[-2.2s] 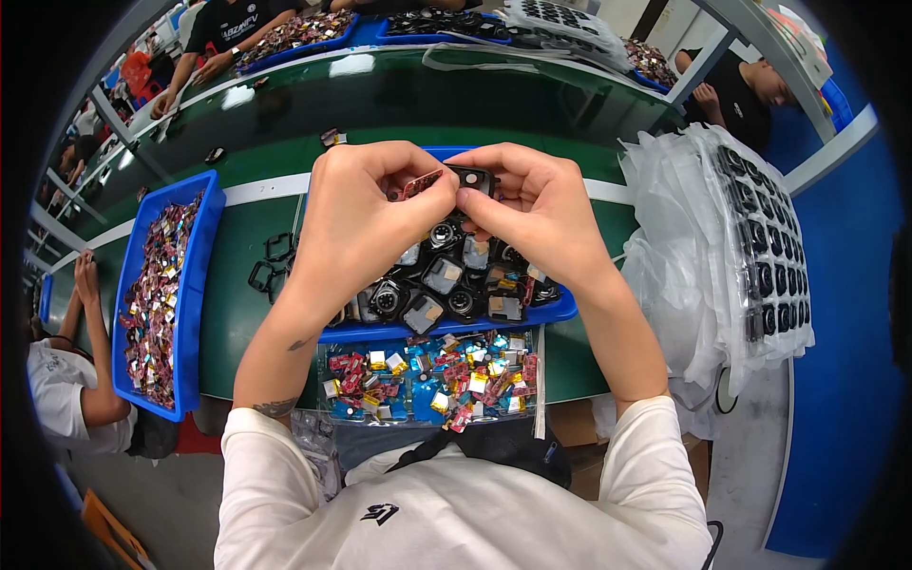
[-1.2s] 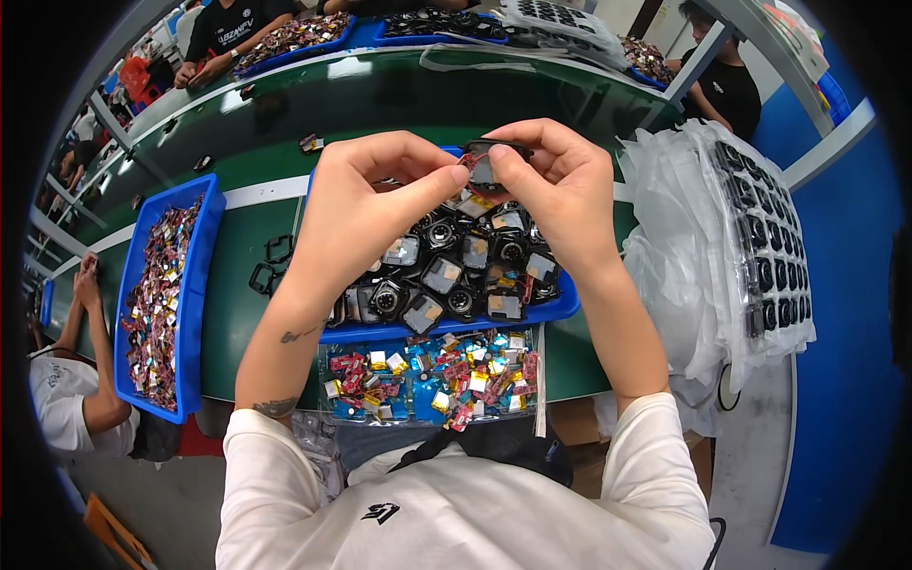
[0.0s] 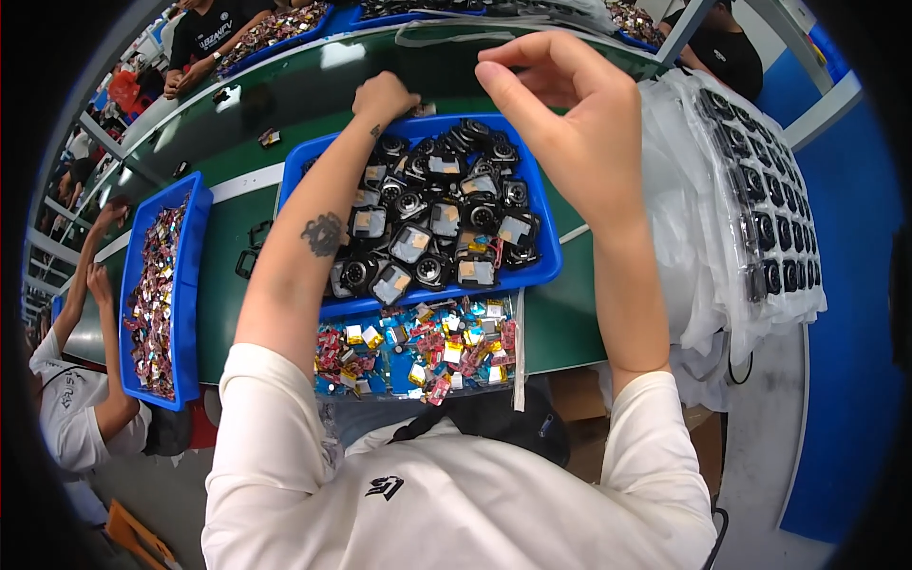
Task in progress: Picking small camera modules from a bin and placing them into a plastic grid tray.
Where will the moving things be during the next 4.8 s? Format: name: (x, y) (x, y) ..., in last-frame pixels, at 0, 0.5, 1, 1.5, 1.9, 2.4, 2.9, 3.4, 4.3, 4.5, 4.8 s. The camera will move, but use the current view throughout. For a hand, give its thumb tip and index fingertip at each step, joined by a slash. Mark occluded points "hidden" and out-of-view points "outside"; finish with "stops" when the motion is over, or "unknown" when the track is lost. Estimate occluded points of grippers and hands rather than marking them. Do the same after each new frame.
black plastic housing: (423, 110) (227, 156) stops
red circuit board with battery: (423, 108) (227, 155) stops
red circuit board with battery: hidden hidden (425, 129) (414, 108) (384, 101) (395, 136) (378, 148) (354, 136) (331, 132) (335, 124) (352, 124)
black plastic housing: hidden hidden hidden hidden hidden hidden hidden hidden (447, 97) (439, 98) (406, 119)
left hand: (421, 98)/(408, 95) (479, 243)/(491, 231) (434, 142)/(426, 141) (419, 139)/(431, 115) (406, 133)/(414, 94) (423, 152)/(424, 140) (423, 160)/(421, 153) (406, 142)/(400, 139) (404, 136)/(398, 140) (411, 128)/(402, 133) (413, 118)/(413, 122)
right hand: (495, 69)/(499, 55) (495, 73)/(492, 61) (467, 129)/(469, 119) (463, 105)/(444, 105) (448, 133)/(442, 103) (454, 128)/(440, 130) (444, 148)/(440, 149) (456, 128)/(454, 136) (475, 116)/(463, 95) (464, 102)/(460, 92) (438, 123)/(430, 97)

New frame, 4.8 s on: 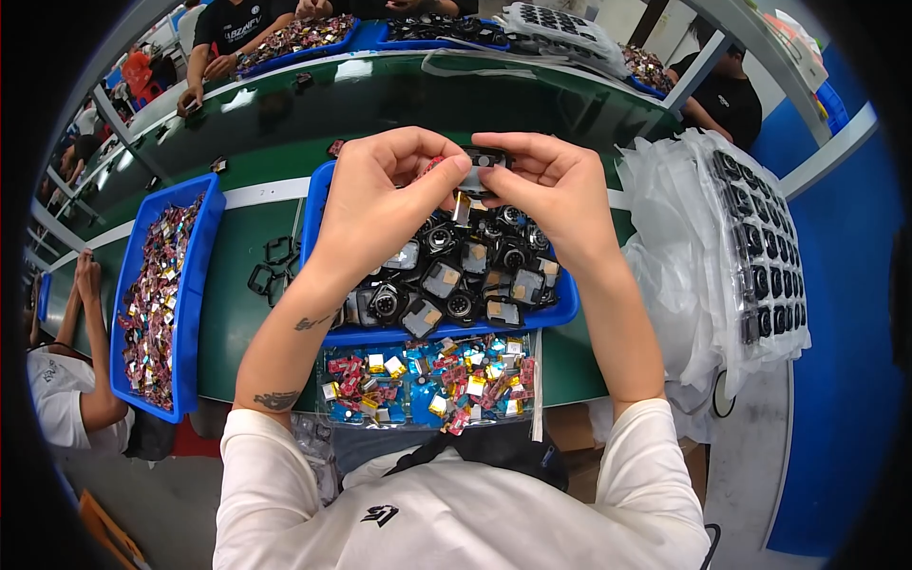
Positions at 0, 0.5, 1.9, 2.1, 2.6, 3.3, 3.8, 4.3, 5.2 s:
red circuit board with battery: (435, 167) (433, 169) (500, 131) (592, 137) (584, 147) (556, 179) stops
black plastic housing: (483, 170) (477, 170) (500, 129) (595, 137) (586, 147) (556, 181) stops
red circuit board with battery: hidden hidden hidden hidden hidden hidden hidden (476, 365) (469, 138)
black housing with grey film: (527, 286) (527, 286) (527, 286) (527, 286) (527, 286) (528, 284) (510, 259) (522, 267) (522, 267)
left hand: (468, 161)/(464, 164) (464, 162)/(459, 163) (456, 149)/(450, 136) (435, 112)/(438, 104) (433, 130)/(438, 118) (456, 151)/(460, 141) (473, 195)/(472, 180) (478, 197)/(474, 181) (447, 149)/(442, 139)
right hand: (487, 168)/(478, 140) (475, 175)/(468, 145) (529, 121)/(525, 106) (600, 127)/(606, 129) (605, 152)/(620, 156) (536, 286)/(547, 268) (513, 264)/(515, 243) (486, 375)/(474, 351) (469, 153)/(478, 110)

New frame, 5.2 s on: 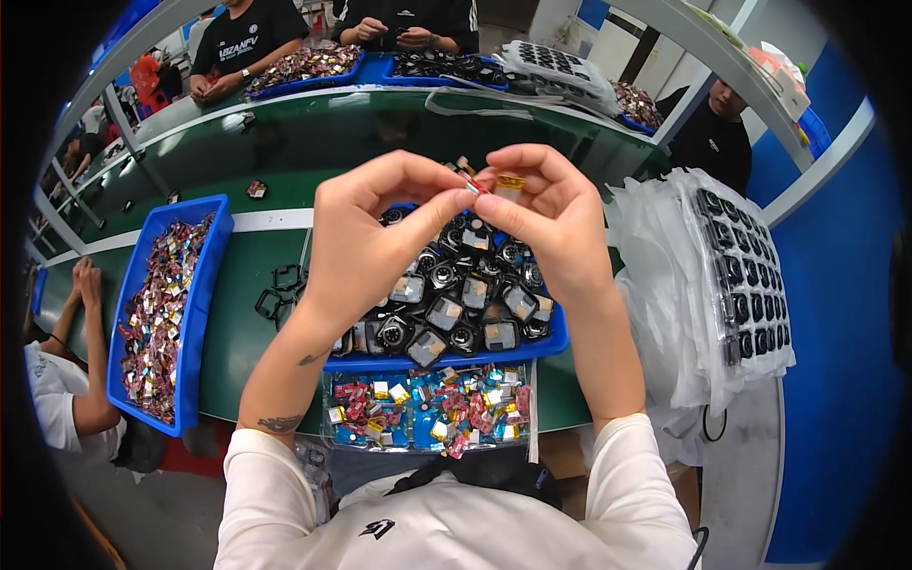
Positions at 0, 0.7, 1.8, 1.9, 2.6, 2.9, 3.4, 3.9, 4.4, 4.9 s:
red circuit board with battery: (484, 185) (507, 193) (479, 217) (473, 209) (463, 207) (483, 216) (458, 194) (445, 205) (445, 209) (498, 203)
black plastic housing: hidden hidden hidden hidden hidden (498, 241) (475, 237) (472, 211) (472, 215) (497, 198)
left hand: (466, 195)/(461, 184) (466, 209)/(471, 199) (484, 219)/(479, 220) (480, 212)/(476, 216) (477, 204)/(474, 204) (483, 214)/(483, 216) (463, 191)/(467, 193) (453, 201)/(449, 200) (453, 205)/(449, 202) (468, 207)/(468, 207)
right hand: (485, 199)/(492, 158) (498, 194)/(499, 176) (520, 194)/(500, 215) (524, 188)/(498, 206) (520, 193)/(508, 184) (502, 199)/(504, 202) (483, 234)/(493, 224) (464, 222)/(457, 194) (468, 213)/(457, 195) (498, 189)/(494, 178)

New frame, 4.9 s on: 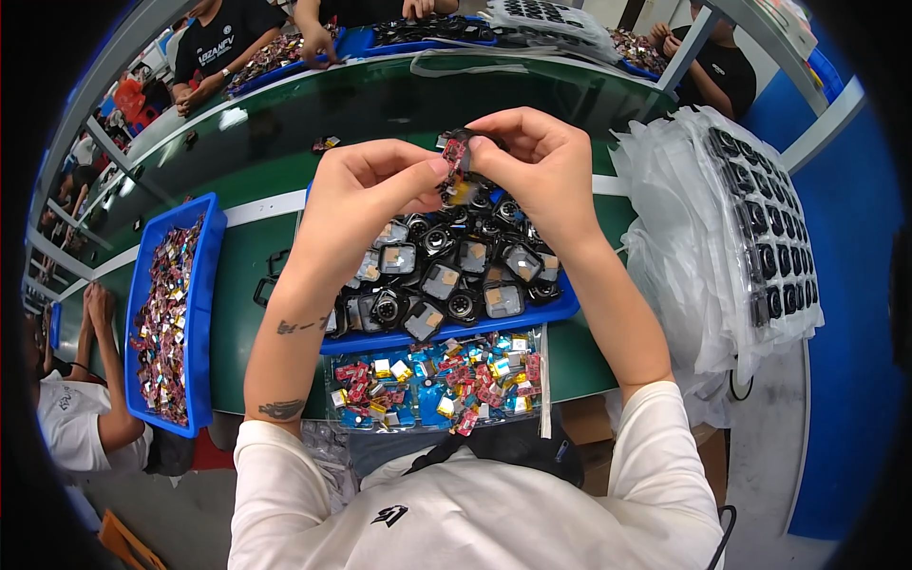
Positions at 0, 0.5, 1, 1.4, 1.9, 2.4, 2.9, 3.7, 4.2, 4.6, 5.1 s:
red circuit board with battery: (455, 154) (450, 161) (590, 141) (578, 149) (531, 179) stops
black plastic housing: (460, 150) (454, 154) (593, 141) (589, 137) (531, 181) stops
red circuit board with battery: hidden hidden hidden hidden hidden hidden hidden (437, 360) (431, 358) (458, 208) (433, 149)
left hand: (439, 166)/(443, 167) (436, 164)/(420, 147) (422, 141)/(420, 128) (418, 133)/(426, 119) (455, 170)/(455, 151) (456, 175)/(461, 157) (457, 187)/(463, 177) (475, 233)/(470, 224) (476, 233)/(470, 224) (441, 207)/(445, 201) (418, 165)/(405, 165)
right hand: (474, 142)/(469, 131) (460, 157)/(462, 148) (591, 130)/(594, 142) (582, 134)/(595, 143) (520, 260)/(532, 239) (471, 359)/(467, 351) (473, 380)/(473, 367) (473, 378)/(467, 366) (459, 352)/(454, 342) (474, 215)/(471, 207) (459, 155)/(451, 139)

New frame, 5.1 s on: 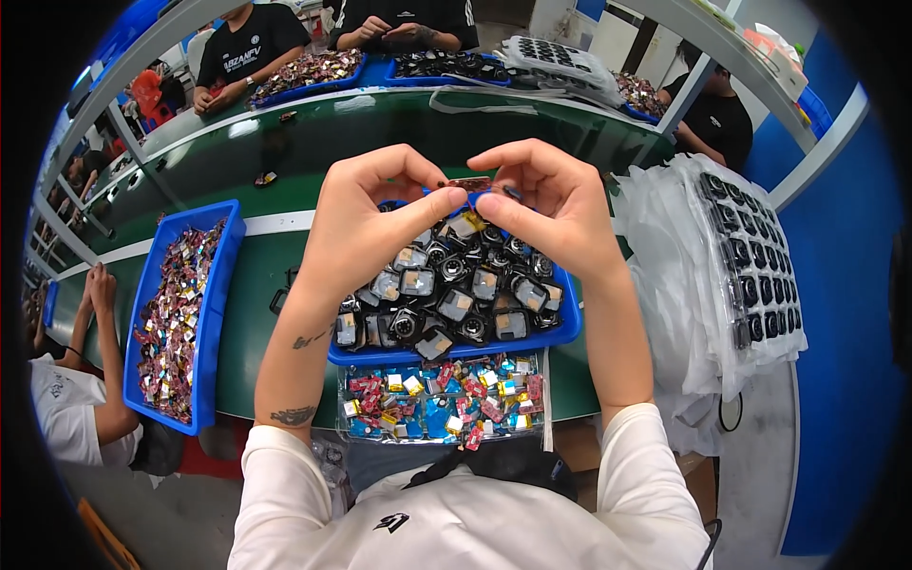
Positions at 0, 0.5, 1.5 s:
red circuit board with battery: (467, 184) (445, 201) (425, 195)
left hand: (454, 196)/(443, 195) (475, 212)/(469, 201) (465, 200)/(462, 200)
right hand: (491, 192)/(484, 177) (501, 197)/(495, 183) (483, 246)/(456, 231)

